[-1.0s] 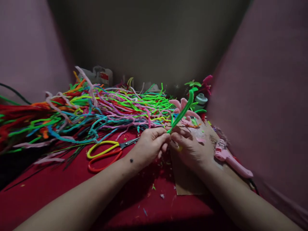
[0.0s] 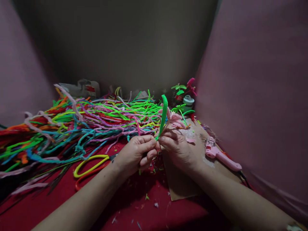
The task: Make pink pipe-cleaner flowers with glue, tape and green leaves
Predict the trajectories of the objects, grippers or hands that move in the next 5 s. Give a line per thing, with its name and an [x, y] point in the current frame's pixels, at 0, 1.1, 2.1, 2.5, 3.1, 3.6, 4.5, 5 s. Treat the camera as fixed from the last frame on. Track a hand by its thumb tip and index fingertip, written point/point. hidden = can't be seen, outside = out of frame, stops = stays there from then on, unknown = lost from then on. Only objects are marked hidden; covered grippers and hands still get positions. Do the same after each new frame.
pink pipe-cleaner flower with green leaf: [165, 122] [154, 136] [150, 140] [149, 141] [165, 125] [166, 126] [169, 124] [165, 125]
left hand: [159, 140]/[158, 149] [156, 143]/[156, 136] [148, 137]/[146, 141] [147, 135]/[147, 137] [159, 139]/[150, 133] [156, 142]/[157, 146] [161, 142]/[160, 147] [161, 140]/[158, 145]
right hand: [160, 140]/[162, 142] [155, 158]/[160, 157] [152, 158]/[158, 159] [150, 159]/[157, 162] [164, 136]/[168, 142] [162, 136]/[162, 141] [163, 136]/[159, 134] [162, 137]/[158, 138]

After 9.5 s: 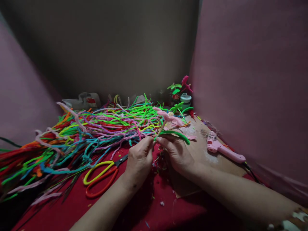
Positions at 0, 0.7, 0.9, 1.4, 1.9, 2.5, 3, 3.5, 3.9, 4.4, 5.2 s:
right hand: [159, 139]/[155, 138] [156, 140]/[159, 146] [157, 142]/[154, 141] [159, 139]/[156, 139] [157, 139]/[157, 145] [158, 141]/[155, 137] [158, 139]/[154, 137] unknown

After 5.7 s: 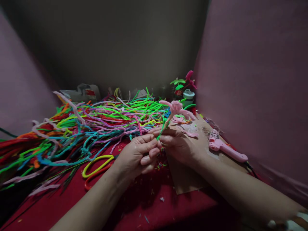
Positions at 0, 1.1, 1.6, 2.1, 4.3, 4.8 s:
left hand: [160, 140]/[160, 145] [158, 138]/[154, 147] [159, 139]/[158, 147] [156, 140]/[155, 148] [160, 138]/[159, 145] [162, 133]/[161, 140]

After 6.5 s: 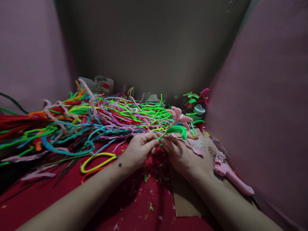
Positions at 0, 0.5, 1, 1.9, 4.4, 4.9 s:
left hand: [162, 141]/[159, 148] [163, 143]/[164, 147] [162, 141]/[160, 147] [164, 144]/[160, 153] [162, 140]/[160, 142] [163, 143]/[161, 144]
right hand: [162, 139]/[159, 144] [163, 140]/[157, 135] unknown

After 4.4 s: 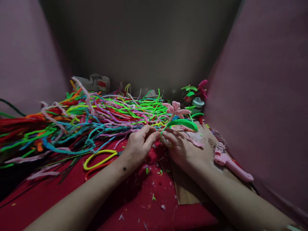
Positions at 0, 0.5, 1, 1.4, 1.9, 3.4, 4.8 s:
left hand: [160, 134]/[159, 136] [161, 136]/[160, 137] [160, 140]/[161, 142] [160, 143]/[160, 144] [161, 144]/[162, 142] [162, 135]/[158, 140] [156, 139]/[158, 141]

